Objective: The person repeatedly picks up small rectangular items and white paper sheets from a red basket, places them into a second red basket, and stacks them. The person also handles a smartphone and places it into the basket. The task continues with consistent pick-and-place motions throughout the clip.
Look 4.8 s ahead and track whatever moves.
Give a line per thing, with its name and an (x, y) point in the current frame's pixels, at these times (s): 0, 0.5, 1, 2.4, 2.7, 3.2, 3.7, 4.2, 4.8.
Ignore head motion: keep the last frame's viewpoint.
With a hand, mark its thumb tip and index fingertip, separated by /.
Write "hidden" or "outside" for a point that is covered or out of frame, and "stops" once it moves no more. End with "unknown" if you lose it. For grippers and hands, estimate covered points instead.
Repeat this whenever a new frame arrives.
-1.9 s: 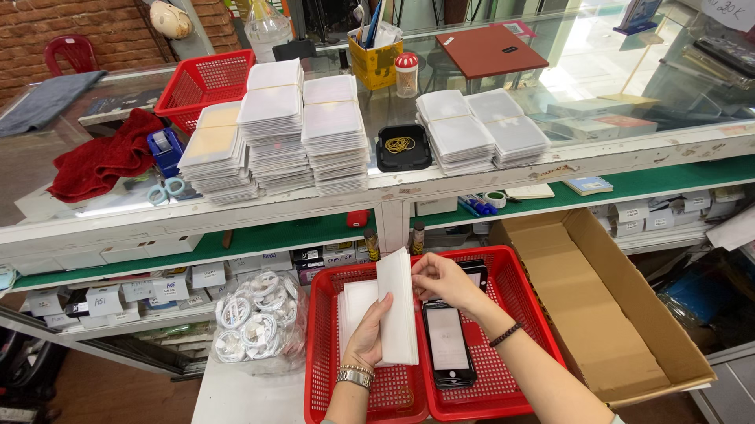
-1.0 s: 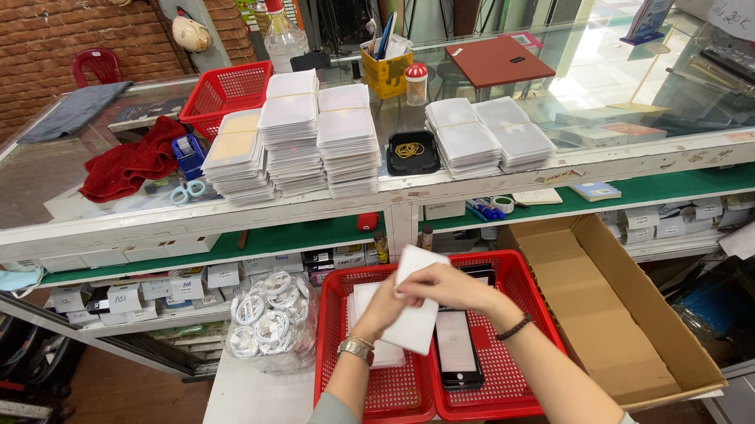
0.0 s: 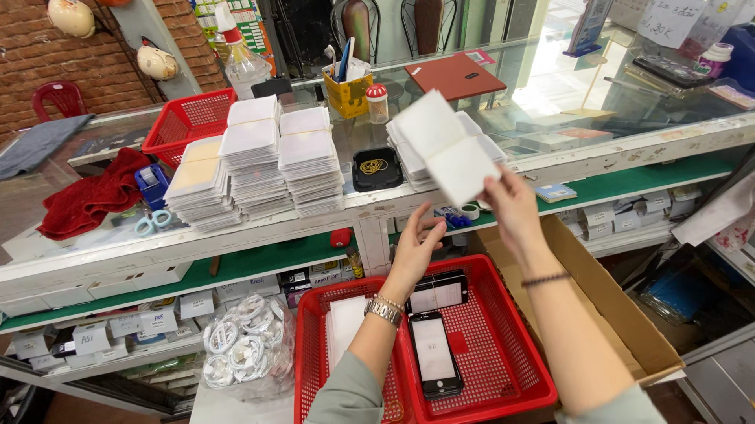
banded bundle of white sleeves: (446, 148) (472, 132) stops
black-framed screen protector: (433, 351) (433, 351) (434, 351) (413, 242) (405, 245) (402, 242) (397, 270) (422, 294) (478, 343)
white paper sleeve: (348, 324) (348, 324) (355, 335) (370, 318) (377, 320) (377, 324) (381, 330) (420, 302) (479, 345)
left hand: (442, 225)/(429, 203) (384, 257)/(387, 253) (358, 323)/(330, 314) (379, 304)/(379, 303) (383, 308)/(385, 308) (381, 305)/(385, 307) (383, 303)/(391, 305) (387, 277)/(388, 273) (360, 323)/(335, 318)
right hand: (487, 178)/(483, 164) (514, 153)/(522, 152) (426, 341)/(459, 322) (432, 244)/(432, 234) (426, 247)/(424, 237) (423, 243)/(420, 235) (413, 258)/(411, 241) (431, 271)/(432, 248) (419, 348)/(452, 319)

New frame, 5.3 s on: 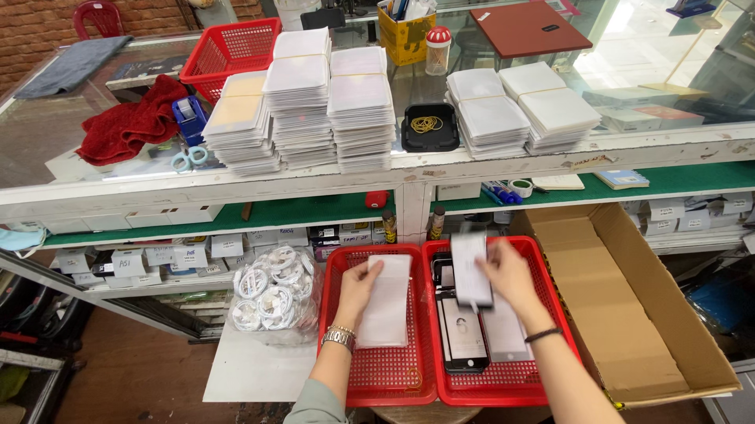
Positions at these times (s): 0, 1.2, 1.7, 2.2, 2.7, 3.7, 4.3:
black-framed screen protector: (472, 271) (414, 278) (503, 315) (504, 328) stops
white paper sleeve: (385, 300) (407, 296) (503, 315) (504, 330) stops
screen protector marked 6: (462, 330) (462, 330) (462, 330) (457, 327) (469, 310) (439, 272) (454, 214)
white paper sleeve: hidden hidden (385, 305) (382, 303) (383, 302) (390, 301) (402, 297)
left hand: (384, 264)/(386, 264) (409, 250)/(413, 250) (381, 282)/(351, 269) (372, 293)/(358, 296) (365, 288)/(352, 292) (374, 276)/(362, 280) (406, 284)/(390, 286)
right hand: (473, 260)/(484, 253) (433, 245)/(428, 225) (504, 284)/(501, 261) (441, 318)/(475, 294) (460, 300)/(470, 288) (439, 260)/(440, 250) (464, 214)/(463, 202)

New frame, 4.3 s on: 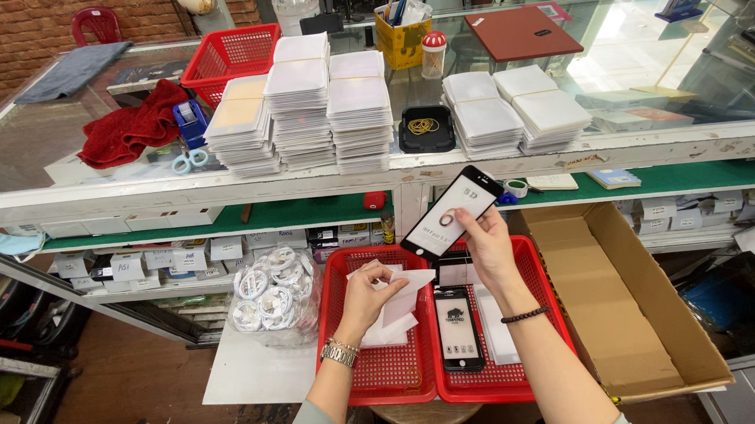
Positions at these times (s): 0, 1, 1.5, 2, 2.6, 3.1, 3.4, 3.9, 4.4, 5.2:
screen protector marked 6: (452, 213) (413, 297) (502, 321) (504, 320) (504, 320) (504, 320) (504, 320) hidden hidden hidden
white paper sleeve: (401, 294) (413, 299) (502, 321) (504, 320) (504, 320) (504, 320) (504, 320) hidden hidden hidden
screen protector with rhino logo: (457, 327) (457, 327) (457, 327) (460, 322) (465, 206) (437, 237) (427, 265) (495, 297) (506, 317) (506, 317)
white paper sleeve: hidden hidden (382, 301) (388, 302) (411, 281) (409, 294) (416, 291) (496, 300) (506, 319) (506, 319)
screen protector with rhino logo: hidden hidden hidden hidden (457, 328) (457, 328) (457, 328) (457, 328) (458, 328) (475, 214)
white paper sleeve: hidden hidden hidden hidden (395, 331) (395, 331) (396, 320) (397, 305) (394, 305) (405, 287)
left hand: (405, 284)/(389, 286) (405, 246)/(410, 249) (374, 277)/(339, 274) (376, 277)/(360, 285) (420, 271)/(420, 266) (413, 266)/(419, 267) (418, 251)/(424, 252) (402, 280)/(370, 261) (390, 299)/(367, 287) (412, 257)/(415, 256)
right hand: (461, 214)/(460, 202) (425, 263)/(420, 254) (502, 284)/(490, 260) (449, 317)/(478, 296) (476, 208)/(478, 197) (447, 226)/(447, 211) (437, 228)/(433, 212) (496, 275)/(487, 260) (440, 307)/(473, 286) (481, 210)/(485, 197)

